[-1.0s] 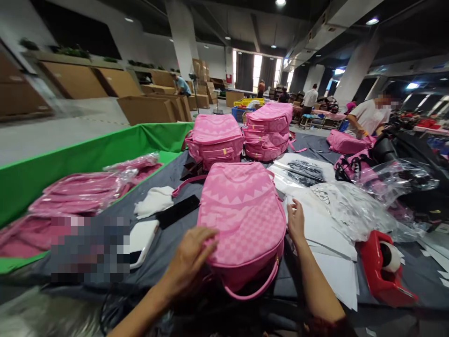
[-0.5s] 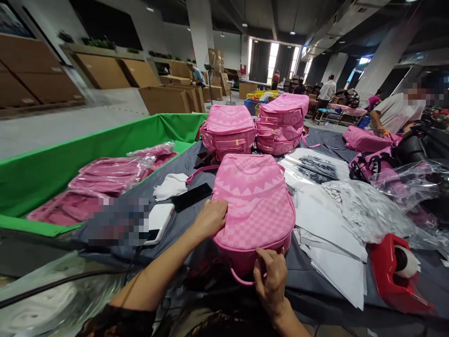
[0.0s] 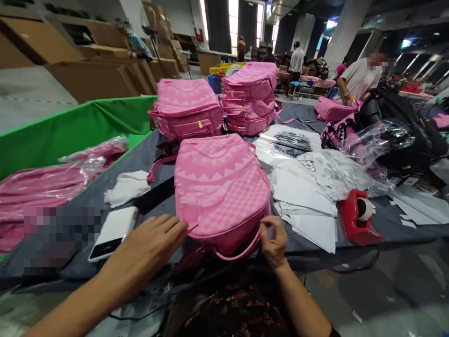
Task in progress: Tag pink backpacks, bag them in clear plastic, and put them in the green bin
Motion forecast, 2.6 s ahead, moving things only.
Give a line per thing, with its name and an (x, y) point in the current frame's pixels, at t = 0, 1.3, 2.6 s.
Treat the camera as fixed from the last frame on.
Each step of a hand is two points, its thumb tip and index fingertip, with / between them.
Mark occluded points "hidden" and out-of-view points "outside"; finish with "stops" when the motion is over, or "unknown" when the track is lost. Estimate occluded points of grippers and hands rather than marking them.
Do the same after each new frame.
pink patterned backpack: (221, 192) (227, 191) (212, 194)
left hand: (186, 235)/(187, 239) (253, 256)/(251, 260) (150, 259)/(152, 245)
right hand: (263, 226)/(260, 223) (243, 261)/(240, 269) (180, 260)/(181, 260)

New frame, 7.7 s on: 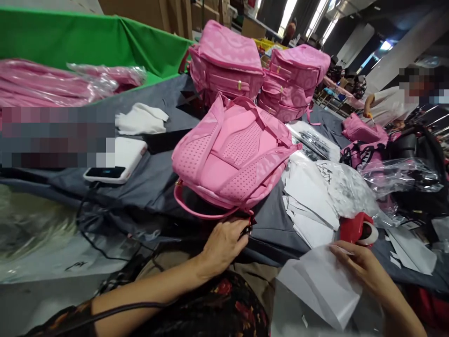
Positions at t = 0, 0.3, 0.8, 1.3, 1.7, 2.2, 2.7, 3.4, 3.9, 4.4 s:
red and black hang tags: (248, 227) (244, 244) (240, 254) (237, 236) (238, 237) (243, 242) (244, 242) (232, 237) (238, 237) (234, 242)
translucent white wrapping sheet: (321, 286) (301, 274) (269, 249) (248, 254) (244, 250) (257, 241) (261, 246) hidden hidden hidden
left hand: (247, 235)/(250, 230) (249, 234)/(245, 224) (248, 233)/(246, 235) (235, 232)/(227, 239) (233, 228)/(231, 221) (243, 215)/(237, 212) (241, 212)/(236, 211) (237, 214)/(240, 216) (244, 214)/(238, 213) (246, 217)/(242, 216)
right hand: (329, 247)/(325, 256) (298, 238)/(295, 243) (260, 215)/(264, 225) (244, 218)/(248, 217) (248, 218)/(250, 218) (250, 213)/(248, 213) (258, 204)/(256, 206) (242, 224)/(239, 213) (249, 215)/(247, 211) (238, 222)/(239, 214)

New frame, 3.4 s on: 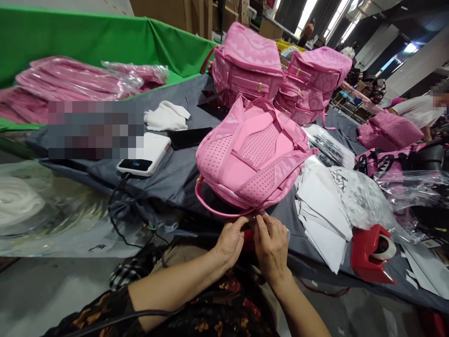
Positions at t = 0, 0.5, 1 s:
left hand: (255, 216)/(256, 218) (260, 216)/(253, 214) (263, 219)/(258, 218)
right hand: (258, 226)/(255, 215) (265, 218)/(264, 214) (254, 224)/(255, 216)

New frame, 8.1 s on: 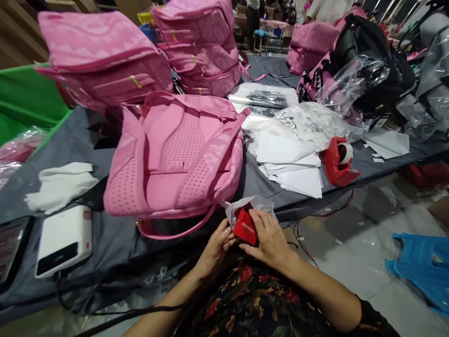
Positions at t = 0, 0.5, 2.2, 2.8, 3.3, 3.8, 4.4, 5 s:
pink patterned backpack: (179, 161) (179, 161) (179, 161) (179, 161) (179, 161) (179, 161) (179, 161) (198, 162)
translucent white wrapping sheet: (251, 208) (246, 210) (243, 211) (236, 213) (231, 214) (242, 235) (267, 177) hidden
right hand: (242, 245)/(248, 210) (237, 242)/(242, 216) (250, 237)/(255, 229) unknown

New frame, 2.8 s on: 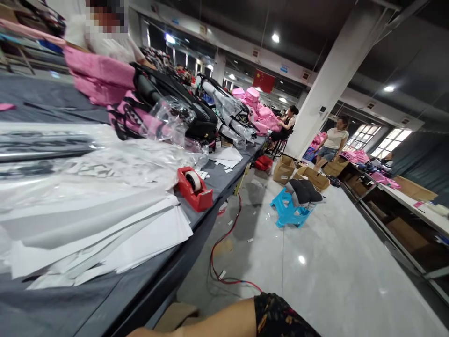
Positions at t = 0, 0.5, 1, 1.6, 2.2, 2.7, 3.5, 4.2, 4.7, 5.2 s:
translucent white wrapping sheet: outside outside outside (30, 302) hidden hidden hidden hidden hidden hidden

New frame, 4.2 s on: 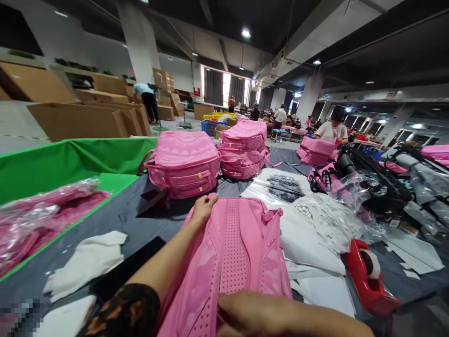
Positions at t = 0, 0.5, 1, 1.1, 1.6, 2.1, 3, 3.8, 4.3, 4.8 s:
pink patterned backpack: (232, 267) (236, 261) (231, 269) (230, 270) (228, 263) (230, 295) (235, 272) (236, 267) (230, 271) (233, 282)
left hand: (221, 193)/(214, 202) (248, 201)/(253, 195) (261, 265)/(267, 270) (263, 307)/(267, 319) (221, 208)/(214, 201) (216, 234)/(219, 225) (244, 225)/(242, 209) (247, 233)/(246, 218) unknown
right hand: (213, 326)/(211, 320) (272, 193)/(273, 200) (271, 194)/(274, 192) (259, 195)/(261, 194) (238, 212)/(236, 199) (247, 229)/(245, 222) (243, 218)/(243, 211) (247, 211)/(242, 205) (205, 216)/(202, 211) (220, 230)/(219, 221)

